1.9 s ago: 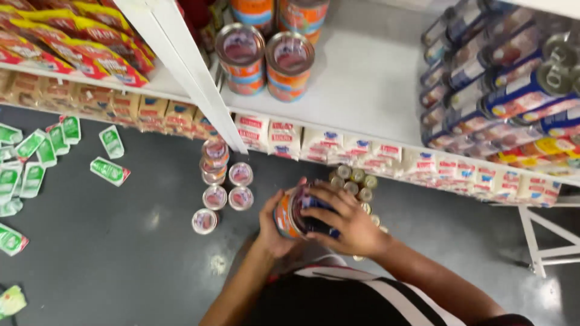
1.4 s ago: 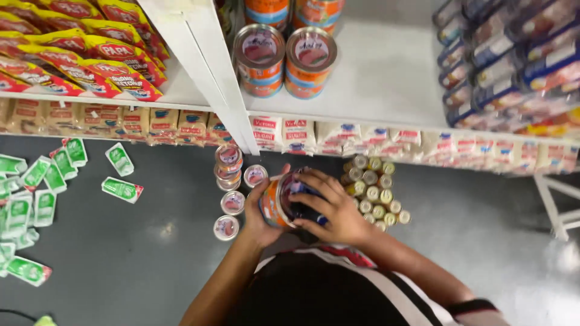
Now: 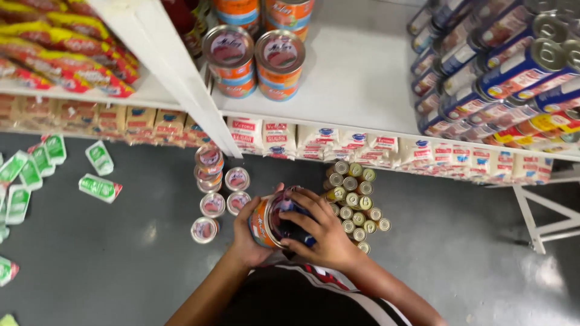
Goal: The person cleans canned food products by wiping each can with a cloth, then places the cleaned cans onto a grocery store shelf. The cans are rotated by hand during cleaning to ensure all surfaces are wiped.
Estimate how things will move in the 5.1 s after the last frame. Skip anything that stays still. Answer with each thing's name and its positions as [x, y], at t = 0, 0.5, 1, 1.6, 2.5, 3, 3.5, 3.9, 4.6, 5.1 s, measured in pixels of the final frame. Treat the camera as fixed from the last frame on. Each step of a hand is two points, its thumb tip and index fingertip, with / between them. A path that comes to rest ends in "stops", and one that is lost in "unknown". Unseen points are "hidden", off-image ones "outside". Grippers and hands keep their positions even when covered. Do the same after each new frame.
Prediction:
orange Ma Ling luncheon meat can: [269, 221] [275, 231] [292, 218] [284, 219] [281, 205] [266, 185] [256, 186] [258, 177] [281, 172] [275, 168]
dark blue patterned cloth: [296, 224] [305, 233] [320, 218] [312, 218] [307, 209] [281, 211] [266, 208] [268, 197] [294, 178] [282, 183]
left hand: [256, 197]/[282, 187] [260, 207]/[287, 195] [272, 197]/[300, 182] [265, 200]/[294, 188] [262, 182]/[295, 181] [245, 163]/[276, 152] [237, 163]/[270, 153] [242, 151]/[276, 148] [277, 143]/[311, 143] [257, 146]/[292, 139]
right hand: [285, 242]/[284, 214] [295, 255]/[292, 227] [315, 240]/[306, 216] [306, 238]/[298, 214] [297, 227]/[293, 201] [271, 237]/[261, 209] [256, 237]/[246, 209] [256, 222]/[252, 195] [278, 195]/[280, 171] [263, 204]/[265, 182]

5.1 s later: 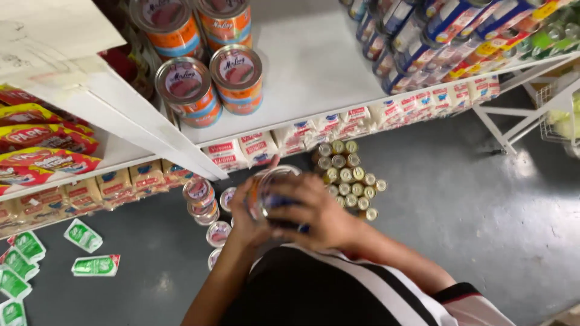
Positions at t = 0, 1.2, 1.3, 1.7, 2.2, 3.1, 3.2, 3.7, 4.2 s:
orange Ma Ling luncheon meat can: [271, 193] [274, 205] [275, 197] [277, 201] [275, 198] [275, 206] [269, 204] [274, 201] [271, 207]
dark blue patterned cloth: [286, 208] [303, 211] [300, 228] [302, 233] [309, 226] [314, 205] [296, 212] [298, 240] [297, 249]
left hand: [247, 180]/[276, 159] [254, 186]/[282, 171] [247, 188]/[278, 169] [249, 191]/[275, 166] [245, 186]/[275, 158] [246, 196]/[268, 165] [246, 190]/[273, 158] [241, 201]/[265, 166] [238, 201]/[266, 167]
right hand: [276, 235]/[271, 214] [295, 233]/[285, 214] [295, 257]/[281, 240] [296, 261]/[283, 242] [302, 250]/[292, 234] [304, 223]/[296, 207] [287, 229]/[283, 209] [290, 267]/[281, 246] [294, 274]/[283, 260]

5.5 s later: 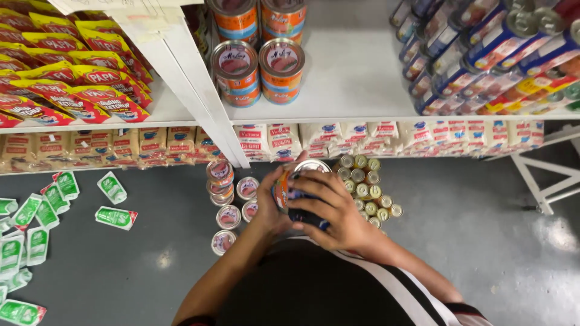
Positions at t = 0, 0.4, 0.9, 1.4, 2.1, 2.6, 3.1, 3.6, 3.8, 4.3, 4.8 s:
orange Ma Ling luncheon meat can: [297, 183] [292, 185] [291, 174] [292, 181] [294, 175] [286, 172] [286, 171] [289, 172] [280, 163] [280, 168] [294, 170]
dark blue patterned cloth: [307, 207] [309, 193] [310, 200] [318, 193] [307, 204] [311, 197] [321, 165] [321, 163] [308, 195] [315, 191] [322, 153]
left hand: [277, 167]/[306, 154] [277, 166]/[305, 155] [264, 159]/[292, 142] [267, 161]/[297, 145] [267, 159]/[298, 143] [256, 156]/[288, 137] [259, 150]/[289, 131] [261, 156]/[284, 132] [249, 156]/[271, 127] [251, 158]/[268, 128] [305, 178]/[271, 129]
right hand: [295, 225]/[292, 203] [294, 211]/[292, 190] [302, 226]/[297, 207] [311, 216]/[306, 198] [297, 227]/[291, 209] [302, 222]/[297, 204] [308, 182]/[305, 167] [306, 177]/[305, 159] [298, 218]/[292, 197] [308, 214]/[301, 193] [313, 150]/[311, 138]

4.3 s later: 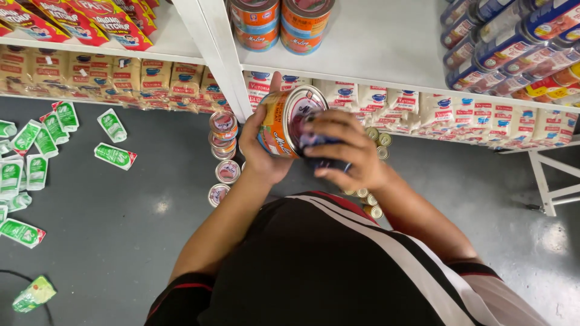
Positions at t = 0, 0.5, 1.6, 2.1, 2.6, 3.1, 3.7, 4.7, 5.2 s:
orange Ma Ling luncheon meat can: [288, 121] [304, 125] [317, 153] [314, 148] [316, 154] [306, 132] [317, 109] [292, 107] [292, 101]
dark blue patterned cloth: [324, 149] [338, 107] [356, 126] [351, 129] [354, 129] [348, 117] [362, 110] [340, 129] [334, 120]
left hand: [258, 105]/[279, 75] [314, 135]/[283, 75] [322, 182]/[316, 112] [323, 176]/[313, 106] [315, 179]/[312, 109] [296, 144]/[289, 88] [326, 154]/[283, 94] [314, 143]/[261, 77] [306, 138]/[263, 80]
right hand: [313, 173]/[309, 150] [329, 102]/[329, 89] [346, 124]/[341, 112] [333, 143]/[339, 109] [336, 127]/[333, 110] [356, 76]/[325, 84] [362, 72]/[336, 73] [326, 144]/[342, 105] [317, 139]/[325, 108]

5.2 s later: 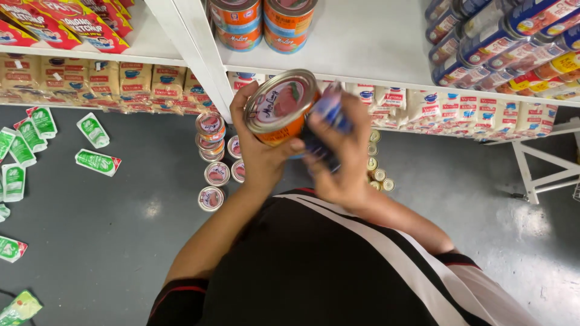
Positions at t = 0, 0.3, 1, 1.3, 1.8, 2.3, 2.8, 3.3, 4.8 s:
orange Ma Ling luncheon meat can: [282, 109] [291, 113] [296, 117] [300, 123] [304, 120] [320, 132] [319, 135] [316, 130] [292, 117]
dark blue patterned cloth: [326, 129] [337, 102] [343, 131] [353, 126] [354, 137] [350, 166] [358, 162] [345, 167] [343, 157]
left hand: [298, 148]/[251, 87] [279, 136]/[255, 88] [306, 137]/[272, 89] [303, 141]/[280, 92] [319, 142]/[284, 92] [334, 178]/[295, 110] [337, 180]/[292, 106] [331, 174]/[285, 97] [315, 159]/[261, 88]
right hand: [309, 149]/[316, 117] [333, 88]/[321, 71] [331, 144]/[342, 112] [345, 134]/[345, 106] [344, 141]/[351, 112] [325, 165]/[342, 117] [322, 171]/[334, 122] [316, 175]/[335, 121] [339, 115]/[313, 114]

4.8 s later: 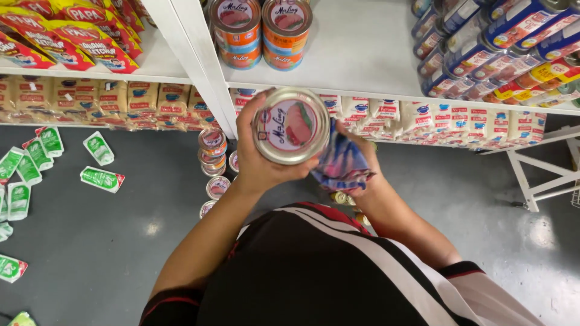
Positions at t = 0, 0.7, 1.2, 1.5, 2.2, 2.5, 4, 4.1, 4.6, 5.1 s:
orange Ma Ling luncheon meat can: [291, 126] [320, 138] [330, 138] [319, 109] [315, 140] [331, 122] [280, 124] [283, 127] [292, 138] [295, 145]
dark blue patterned cloth: [342, 163] [355, 155] [365, 161] [354, 138] [359, 152] [375, 145] [335, 142] [324, 161] [326, 160] [339, 152]
left hand: [314, 165]/[261, 99] [338, 177]/[294, 109] [328, 181]/[290, 70] [338, 163]/[281, 77] [327, 184]/[286, 102] [339, 165]/[299, 93] [250, 129]/[265, 74] [256, 128]/[266, 76] [270, 140]/[289, 83] [278, 148]/[300, 90]
right hand: [337, 123]/[312, 122] [347, 123]/[329, 122] [358, 120]/[335, 118] [371, 114]/[351, 106] [368, 110]/[356, 89] [412, 110]/[378, 93] [318, 162]/[322, 126] [308, 179]/[306, 146] [302, 179]/[307, 161] [318, 159]/[327, 140]

